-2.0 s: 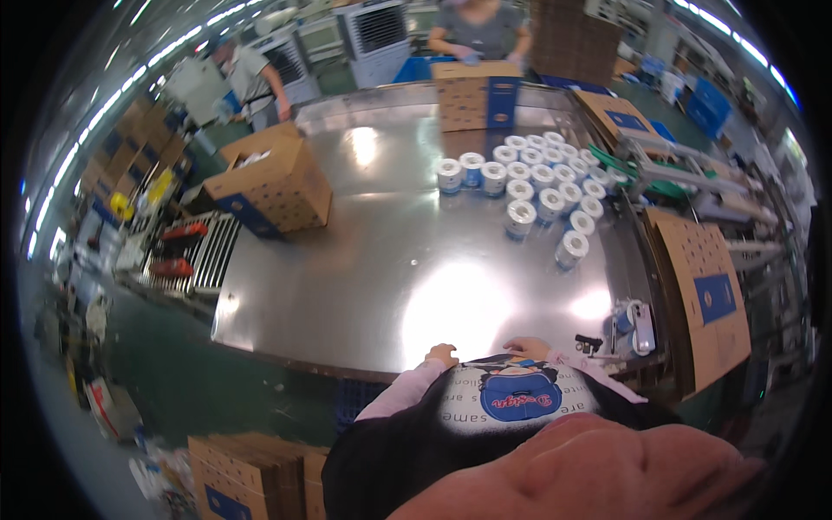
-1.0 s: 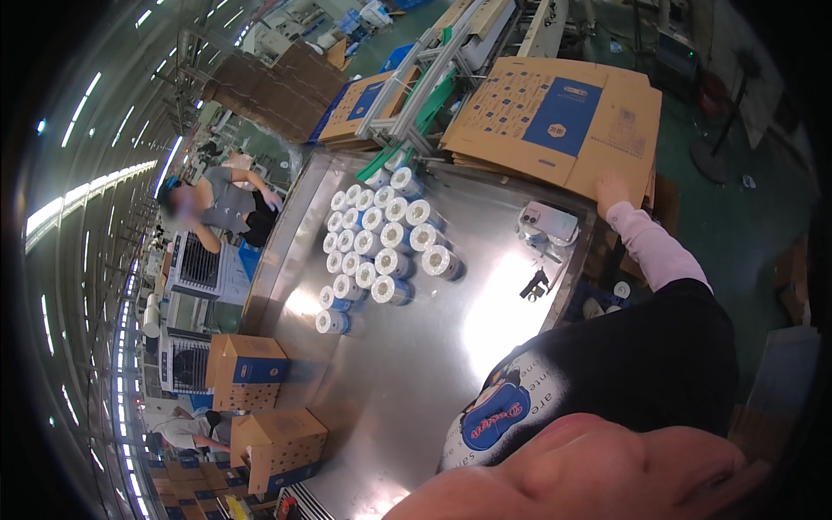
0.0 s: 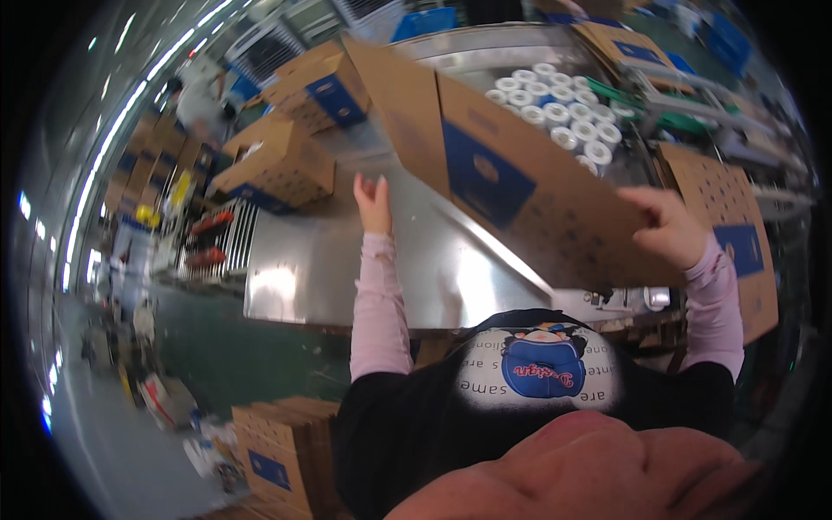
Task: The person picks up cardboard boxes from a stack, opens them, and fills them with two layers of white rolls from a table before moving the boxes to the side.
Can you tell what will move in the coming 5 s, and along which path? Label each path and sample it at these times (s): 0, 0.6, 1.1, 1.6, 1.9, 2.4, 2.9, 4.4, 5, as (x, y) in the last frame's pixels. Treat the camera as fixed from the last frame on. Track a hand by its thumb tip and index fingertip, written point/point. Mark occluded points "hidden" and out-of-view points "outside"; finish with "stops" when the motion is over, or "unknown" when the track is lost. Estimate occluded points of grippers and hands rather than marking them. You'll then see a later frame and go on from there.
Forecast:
brown cardboard box with blue print: (507, 182) (461, 249) (479, 224) (465, 213) (454, 221) (469, 239) (547, 226) (489, 245) (499, 245)
left hand: (383, 180)/(361, 175) (351, 182)/(320, 177) (401, 223)/(407, 174) (411, 256)/(409, 247) (421, 217)/(412, 210) (384, 189)/(369, 185) (445, 277)/(460, 277) (402, 254)/(406, 249) (425, 193)/(416, 197)
right hand: (642, 235)/(612, 195) (584, 242)/(553, 221) (572, 174)/(575, 187) (510, 197)/(515, 201) (483, 160)/(475, 151) (524, 250)/(513, 206) (670, 201)/(659, 200) (571, 240)/(573, 229) (564, 167)/(574, 170)

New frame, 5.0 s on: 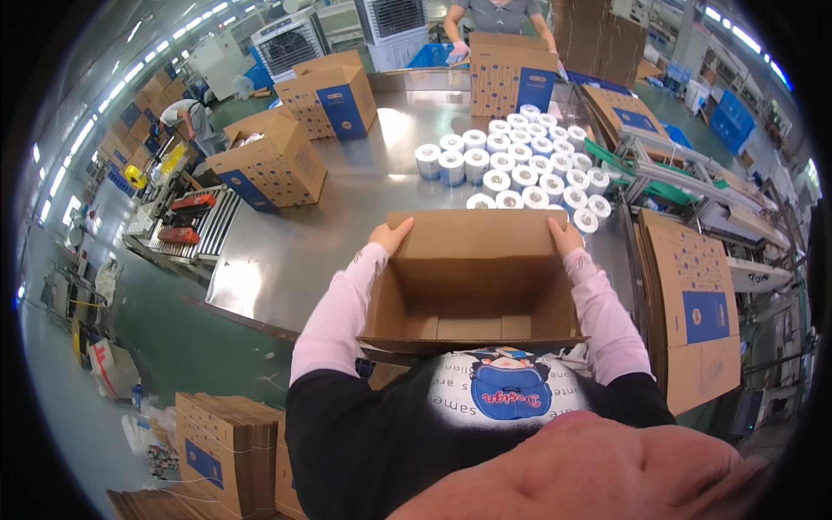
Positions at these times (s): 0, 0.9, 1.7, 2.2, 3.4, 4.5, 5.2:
pair of white wrapped rolls: hidden hidden (523, 211) (489, 291) (492, 307) stops
pair of white wrapped rolls: hidden (563, 239) (569, 283) (564, 279) (525, 312) stops
pair of white wrapped rolls: hidden hidden (484, 209) (484, 209) (455, 224) (435, 245) (424, 305)
pair of white wrapped rolls: hidden hidden hidden hidden (568, 229) (554, 256) (454, 310)
left hand: (411, 221)/(401, 223) (538, 258)/(536, 240) (518, 206)/(517, 205) (479, 294)/(493, 277) (463, 228)/(454, 206) (410, 241)/(416, 233) (428, 322)/(443, 305)
right hand: (548, 220)/(557, 224) (545, 244)/(546, 229) (569, 281)/(572, 280) (588, 269)/(580, 257) (564, 232)/(567, 225) (548, 238)/(536, 241) (532, 236)/(526, 219)

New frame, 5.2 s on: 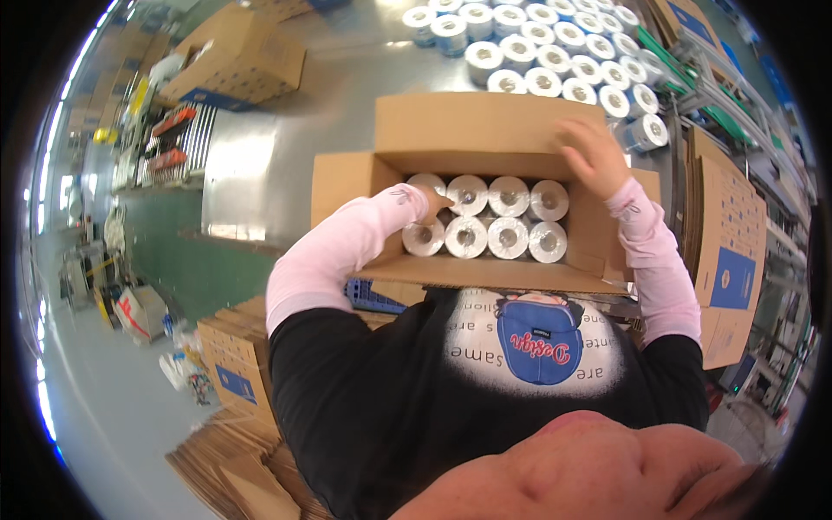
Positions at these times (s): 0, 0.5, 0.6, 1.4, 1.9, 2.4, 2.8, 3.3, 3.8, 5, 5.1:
pair of white wrapped rolls: (424, 217) (459, 189) (459, 189) (459, 189) hidden hidden hidden hidden hidden hidden hidden
pair of white wrapped rolls: hidden (493, 74) (495, 69) (520, 57) (407, 216) (411, 211) (410, 212) (406, 196) stops
pair of white wrapped rolls: hidden (634, 118) (634, 118) (643, 122) (461, 228) (492, 218) (456, 210) (473, 204) stops
pair of white wrapped rolls: hidden hidden hidden hidden hidden hidden hidden hidden (533, 82) (503, 211) (512, 212)
pair of white wrapped rolls: hidden hidden hidden hidden hidden hidden hidden (614, 114) (599, 129) (568, 207) (563, 210)
left hand: (431, 229)/(450, 205) (530, 141)/(537, 121) (522, 99)/(520, 78) (494, 47)/(500, 39) (410, 230)/(419, 215) (415, 224)/(425, 211) (415, 229)/(424, 212) (473, 103)/(473, 86) (536, 92)/(543, 84) (500, 228)/(513, 211) (507, 232)/(530, 210)
right hand: (568, 149)/(561, 125) (597, 153)/(599, 140) (608, 131)/(614, 121) (655, 133)/(651, 123) (457, 207)/(454, 207) (508, 210)/(503, 194) (457, 228)/(443, 209) (570, 163)/(575, 139) (604, 146)/(589, 135) (569, 226)/(565, 217) (562, 223)/(551, 208)

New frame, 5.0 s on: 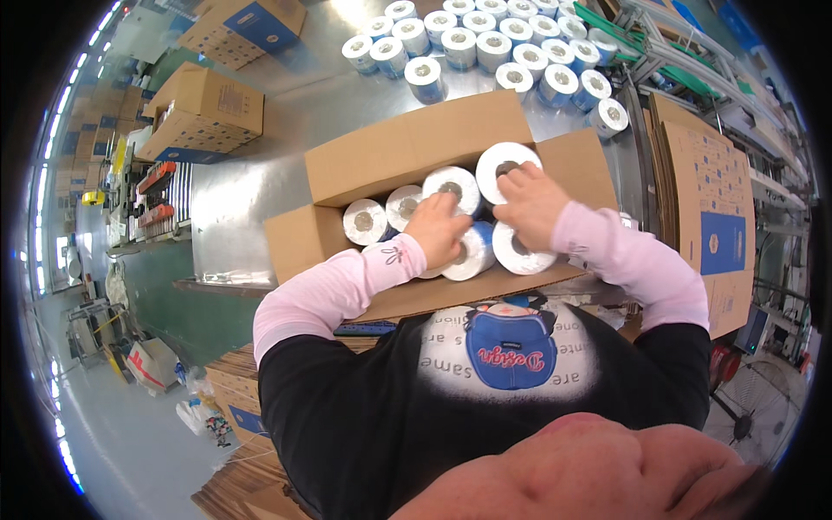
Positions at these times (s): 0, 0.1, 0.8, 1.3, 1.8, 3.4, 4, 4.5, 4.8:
pair of white wrapped rolls: hidden hidden (483, 99) (471, 107) (386, 95) (342, 226) stops
pair of white wrapped rolls: hidden hidden (602, 100) (540, 133) (596, 75) (417, 224) stops
pair of white wrapped rolls: hidden hidden hidden hidden hidden (488, 76) (449, 85) (490, 182) (441, 261)
pair of white wrapped rolls: hidden hidden hidden hidden hidden (572, 96) (584, 192) (580, 123) (518, 189)
left hand: (456, 241)/(467, 222) (466, 243)/(485, 218) (487, 109)/(495, 95) (478, 117)/(475, 102) (377, 107)/(385, 94) (482, 103)/(471, 94) (442, 102)/(431, 94) (441, 187)/(456, 159) (420, 225)/(432, 175)
right hand: (522, 226)/(515, 219) (520, 224)/(507, 211) (590, 103)/(590, 94) (531, 144)/(532, 125) (587, 95)/(578, 81) (563, 80)/(580, 83) (549, 196)/(552, 185) (603, 108)/(575, 91) (520, 213)/(504, 201)

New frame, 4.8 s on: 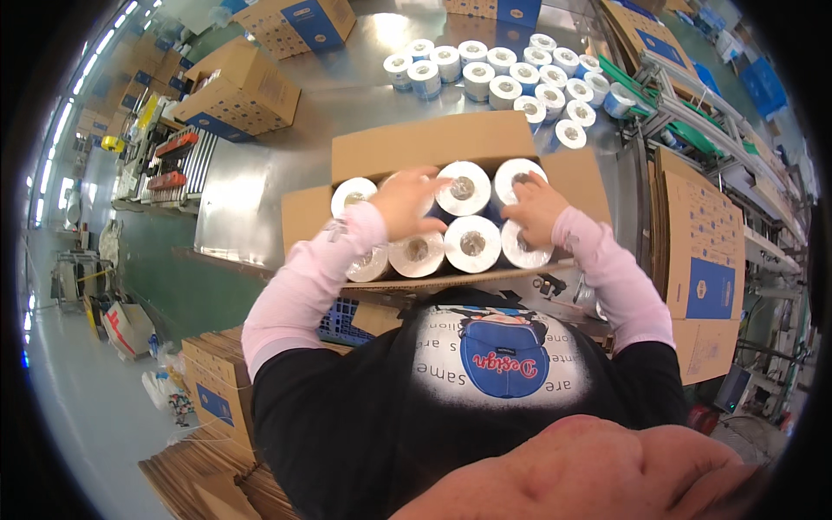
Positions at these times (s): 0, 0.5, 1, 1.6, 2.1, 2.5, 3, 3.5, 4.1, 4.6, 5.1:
brown cardboard box with blue print: (449, 205) (456, 227) (463, 213) (440, 230) (292, 171) (221, 143) stops
brown cardboard box with blue print: (705, 270) (705, 270) (705, 270) (705, 270) (705, 270) (705, 270) (697, 275) (708, 293) (690, 154) (384, 221) (442, 178)
pair of white wrapped rolls: (524, 213) (543, 248) hidden hidden hidden hidden hidden hidden hidden hidden hidden
left hand: (432, 225)/(452, 180) (335, 225)/(310, 209) (427, 211)/(417, 169) (487, 251)/(488, 216) (312, 167)/(307, 136) (398, 248)/(387, 231) (402, 271)/(397, 267) (416, 278)/(410, 272) (412, 268)/(407, 261) (247, 153)/(267, 143) (304, 100)/(287, 84)
right hand: (524, 231)/(511, 219) (614, 202)/(610, 213) (532, 144)/(534, 133) (552, 237)/(558, 216) (420, 257)/(416, 229) (513, 261)/(511, 252) (667, 342)/(672, 355) (672, 389)/(672, 402) (638, 307)/(645, 267) (518, 289)/(503, 281) (564, 167)/(541, 135)

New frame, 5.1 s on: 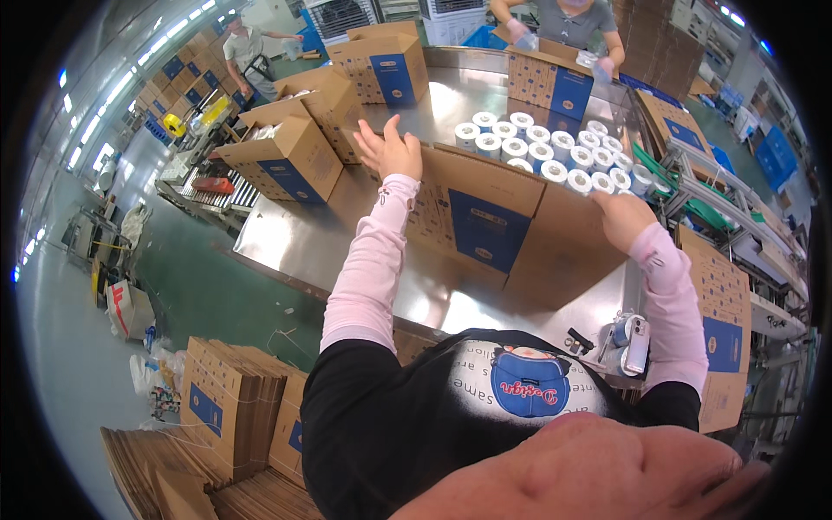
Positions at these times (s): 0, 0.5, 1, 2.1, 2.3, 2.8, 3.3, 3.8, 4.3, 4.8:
brown cardboard box with blue print: (507, 227) (483, 226) (528, 242) (487, 227) (470, 218) (490, 257) (500, 265) (525, 268) (538, 266) (533, 280)
left hand: (408, 136)/(396, 119) (384, 135)/(341, 115) (452, 284)/(426, 262) (350, 192)/(382, 185) (485, 213)/(483, 215) (386, 195)/(373, 197) (403, 248)/(405, 236) (418, 197)/(415, 201) (462, 206)/(445, 174) (474, 234)/(462, 221)
right hand: (608, 219)/(592, 194) (547, 274)/(569, 282) (543, 297)/(547, 290) (605, 280)/(592, 272) (595, 262)/(581, 260) (594, 264)/(595, 248) (587, 277)/(592, 264) (574, 222)/(580, 223) (548, 253)/(560, 212) (545, 253)/(556, 247)

